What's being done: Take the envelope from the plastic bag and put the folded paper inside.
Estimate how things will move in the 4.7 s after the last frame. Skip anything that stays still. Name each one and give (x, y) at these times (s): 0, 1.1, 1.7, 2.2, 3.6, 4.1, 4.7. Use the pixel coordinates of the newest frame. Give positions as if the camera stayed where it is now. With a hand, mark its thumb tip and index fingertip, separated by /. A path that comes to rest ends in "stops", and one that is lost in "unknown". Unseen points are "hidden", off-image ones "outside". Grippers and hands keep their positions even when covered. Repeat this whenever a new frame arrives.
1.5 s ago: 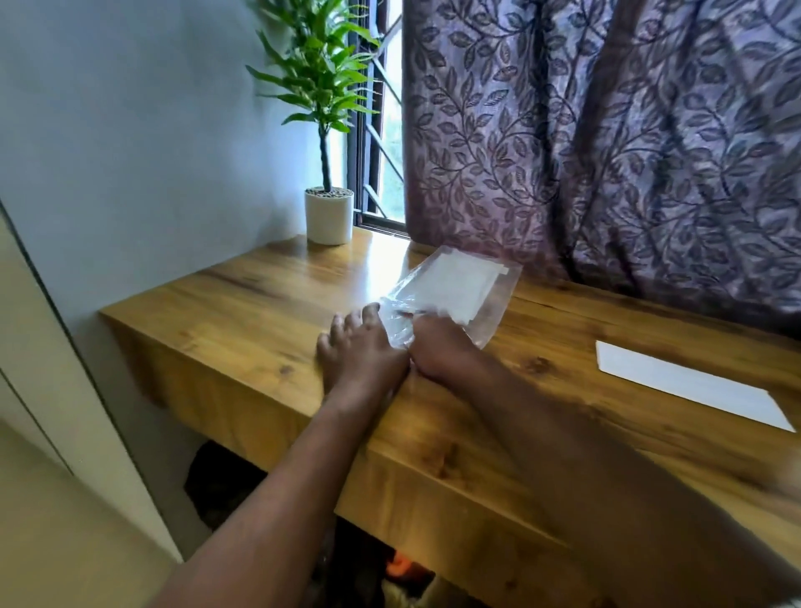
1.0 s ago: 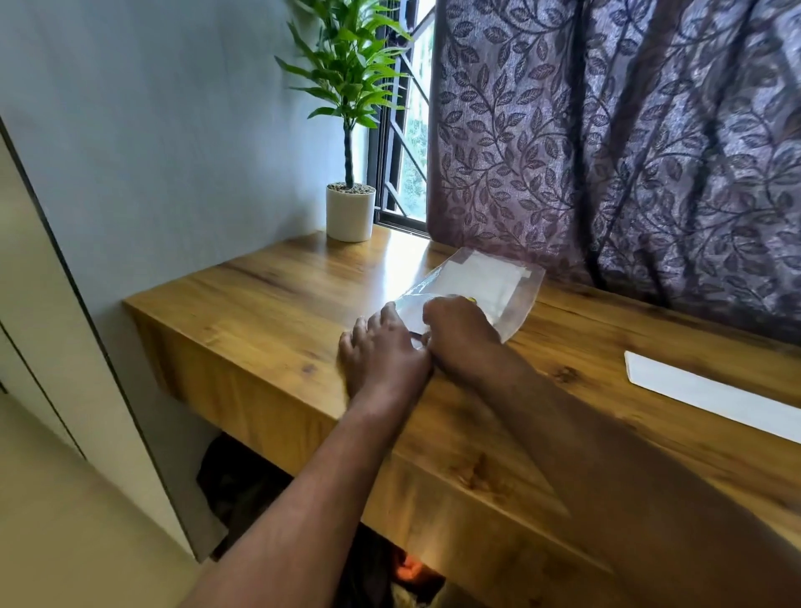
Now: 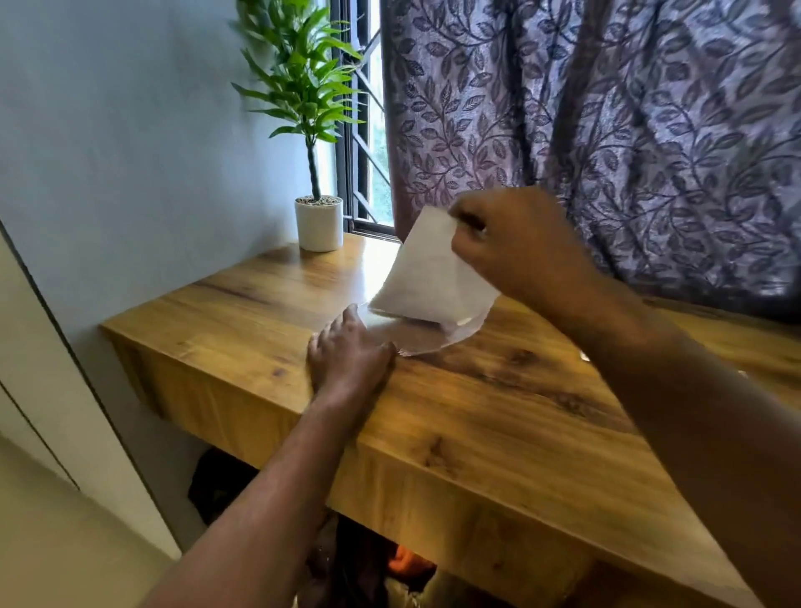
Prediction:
white envelope: (436, 273) (666, 262) (652, 368) (635, 389) (617, 410) (618, 414) (625, 405)
clear plastic bag: (419, 333) (401, 309) stops
left hand: (395, 335)/(357, 305) (655, 203)/(657, 205) (561, 294)/(561, 312) (668, 330)/(657, 339) (681, 340)/(681, 348) (688, 350)/(689, 355) (708, 341)/(694, 358)
right hand: (458, 222)/(446, 223) (708, 331)/(705, 332) (757, 377)/(737, 353) (745, 361)/(743, 338) (731, 362)/(732, 360) (707, 362)/(712, 376) (736, 355)/(688, 365)

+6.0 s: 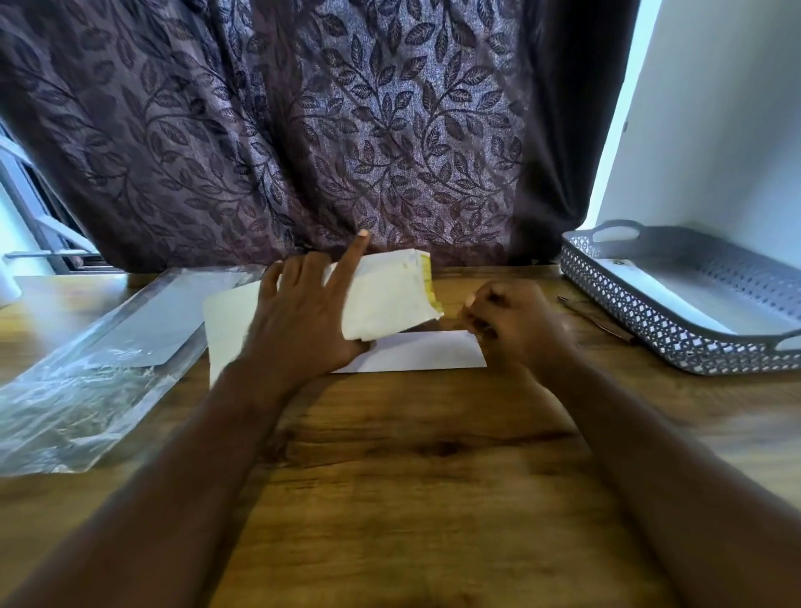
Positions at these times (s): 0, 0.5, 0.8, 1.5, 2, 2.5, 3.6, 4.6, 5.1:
white envelope: (340, 307) (330, 308) (326, 305) (316, 300) (335, 310) (355, 306) (373, 310) (376, 346) (368, 427)
folded white paper: (413, 352) (410, 356) (415, 357) (480, 241) (465, 275) (468, 287) hidden hidden hidden
left hand: (377, 343)/(353, 234) (366, 353)/(332, 238) (364, 352)/(324, 241) (363, 335)/(305, 256) (379, 351)/(337, 256) (397, 353)/(358, 256) (406, 352)/(378, 262) (384, 315)/(361, 269) (401, 327)/(411, 332)
right hand: (469, 297)/(466, 313) (432, 371)/(462, 336) (452, 362)/(462, 325) (553, 248)/(553, 246) (534, 254)/(520, 255) (499, 256)/(476, 272) (430, 322)/(424, 327) (447, 324)/(455, 294) (446, 309)/(442, 322)

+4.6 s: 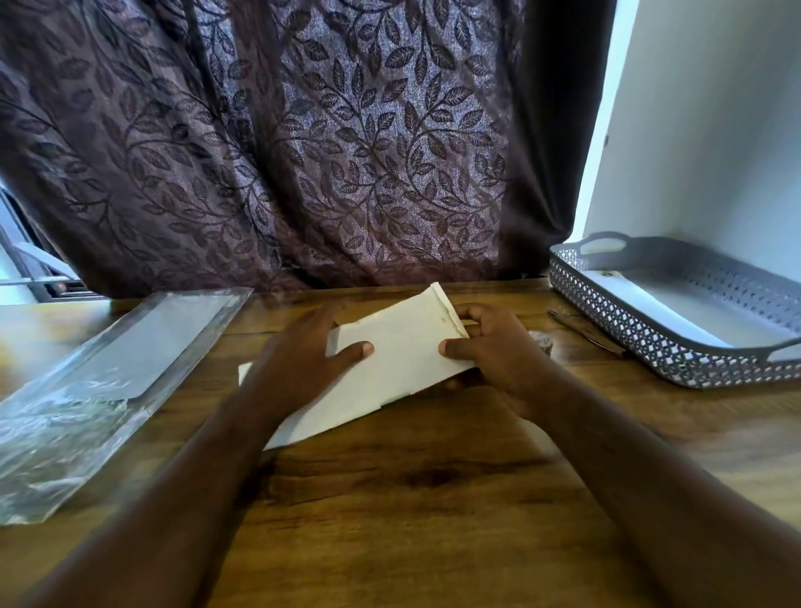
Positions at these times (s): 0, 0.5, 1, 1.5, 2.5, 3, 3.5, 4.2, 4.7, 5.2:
white envelope: (363, 371) (354, 460) (354, 465) (350, 473) (346, 463) (347, 360) (411, 381) (415, 436) stops
roll of stamps: (541, 342) (541, 342) (541, 342) (541, 342) (541, 342) hidden hidden hidden (514, 341) (437, 349)
left hand: (370, 339)/(346, 292) (387, 352)/(397, 356) (401, 367)/(401, 351) (407, 354)/(407, 358) (379, 342)/(387, 353) (380, 336)/(387, 353) (386, 344)/(399, 366) (379, 345)/(374, 343) (393, 350)/(394, 349) (428, 349)/(426, 329)
right hand: (435, 346)/(443, 315) (433, 331)/(429, 345) (425, 343)/(419, 357) (406, 356)/(412, 371) (434, 368)/(416, 362) (460, 288)/(426, 301) (450, 309)/(437, 315) (506, 322)/(501, 321) (503, 353)/(516, 330) (448, 372)/(432, 329)

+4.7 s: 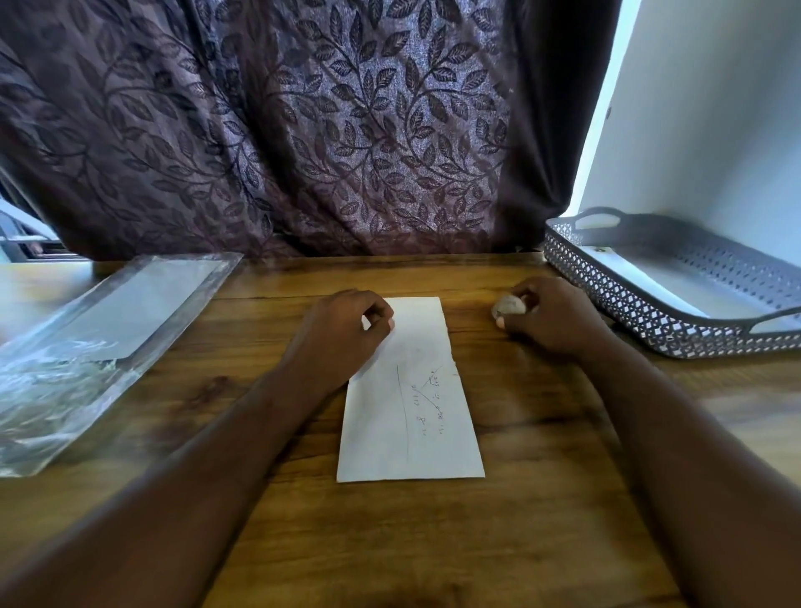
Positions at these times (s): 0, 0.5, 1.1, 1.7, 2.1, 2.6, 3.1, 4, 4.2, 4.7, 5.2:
white envelope: (408, 386) (408, 386) (408, 386) (408, 386) (408, 386) (408, 386) (408, 386) (415, 398) (434, 446) (439, 450) (440, 449)
roll of stamps: (508, 310) (434, 313) (426, 312) (434, 310) (446, 313) (540, 305) (537, 315) stops
postage stamp: hidden hidden hidden (415, 302) (410, 305) (416, 308) (432, 314) (422, 327) (420, 345) (425, 332) (420, 336)
left hand: (388, 316)/(389, 315) (424, 313)/(422, 295) (417, 308)/(412, 300) (403, 299)/(401, 303) (399, 303)/(400, 306) (404, 306)/(405, 307) (415, 320)/(415, 312) (377, 317)/(384, 301) (395, 333)/(389, 318) (410, 340)/(405, 327) (409, 341)/(408, 318)
right hand: (496, 322)/(510, 300) (443, 338)/(428, 294) (431, 338)/(420, 295) (437, 330)/(430, 287) (454, 331)/(439, 294) (528, 303)/(547, 284) (508, 282)/(506, 285) (425, 316)/(427, 326) (423, 332)/(425, 341) (430, 320)/(438, 330) (420, 326)/(436, 333)

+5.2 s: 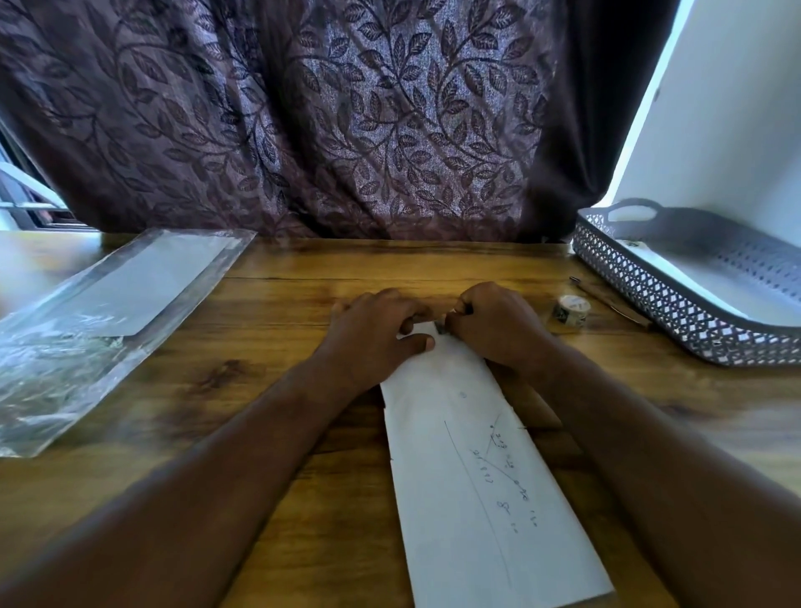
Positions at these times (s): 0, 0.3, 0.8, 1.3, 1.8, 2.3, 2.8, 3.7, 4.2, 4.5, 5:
white envelope: (469, 454) (469, 454) (465, 452) (465, 455) (463, 456) (462, 455) (461, 457) (443, 450) (448, 464) (455, 458) (422, 369)
left hand: (432, 333)/(431, 308) (431, 329)/(441, 315) (435, 329)/(446, 318) (433, 332)/(441, 323) (433, 339)/(435, 326) (424, 346)/(438, 333) (428, 339)/(438, 333) (427, 336)/(414, 305) (404, 331)/(370, 332) (389, 338)/(368, 337) (327, 256)/(331, 271)
right hand: (443, 317)/(460, 325) (441, 317)/(465, 323) (463, 295)/(474, 310) (452, 313)/(466, 303) (457, 314)/(465, 306) (460, 323)/(463, 308) (457, 315)/(472, 306) (470, 315)/(460, 314) (455, 331)/(462, 313) (454, 330)/(464, 316) (445, 337)/(444, 336)

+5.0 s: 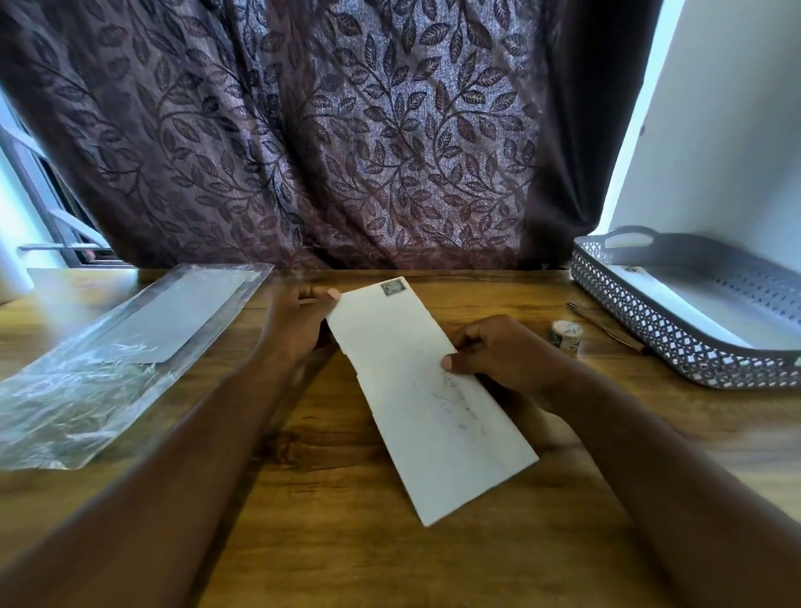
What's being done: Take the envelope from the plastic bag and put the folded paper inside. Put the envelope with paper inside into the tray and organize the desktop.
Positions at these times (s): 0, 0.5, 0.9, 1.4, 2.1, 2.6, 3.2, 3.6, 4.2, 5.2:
white envelope: (423, 391) (432, 346) (451, 314) (719, 270) (699, 306) (680, 303) stops
roll of stamps: (566, 336) (566, 336) (566, 336) (566, 336) (566, 336) (566, 336) (567, 334) (555, 322) (632, 342) (711, 402)
thin pen: (608, 328) (608, 328) (608, 328) (608, 328) (608, 328) (608, 328) (583, 310) (575, 325) (627, 395) (782, 393)
left hand: (336, 288)/(339, 301) (397, 323)/(405, 311) (431, 308)/(443, 306) (635, 406)/(629, 407) (616, 364)/(613, 379) (594, 361)/(569, 335) (592, 342)/(546, 293) (575, 324)/(547, 315) (652, 364)/(641, 327) (729, 434)/(730, 382)
right hand: (442, 361)/(443, 360) (469, 337)/(468, 351) (523, 335)/(524, 336) outside (775, 300)/(771, 307) (761, 300)/(745, 303) (606, 333)/(599, 308) (607, 333)/(598, 328) (677, 409)/(676, 401) outside

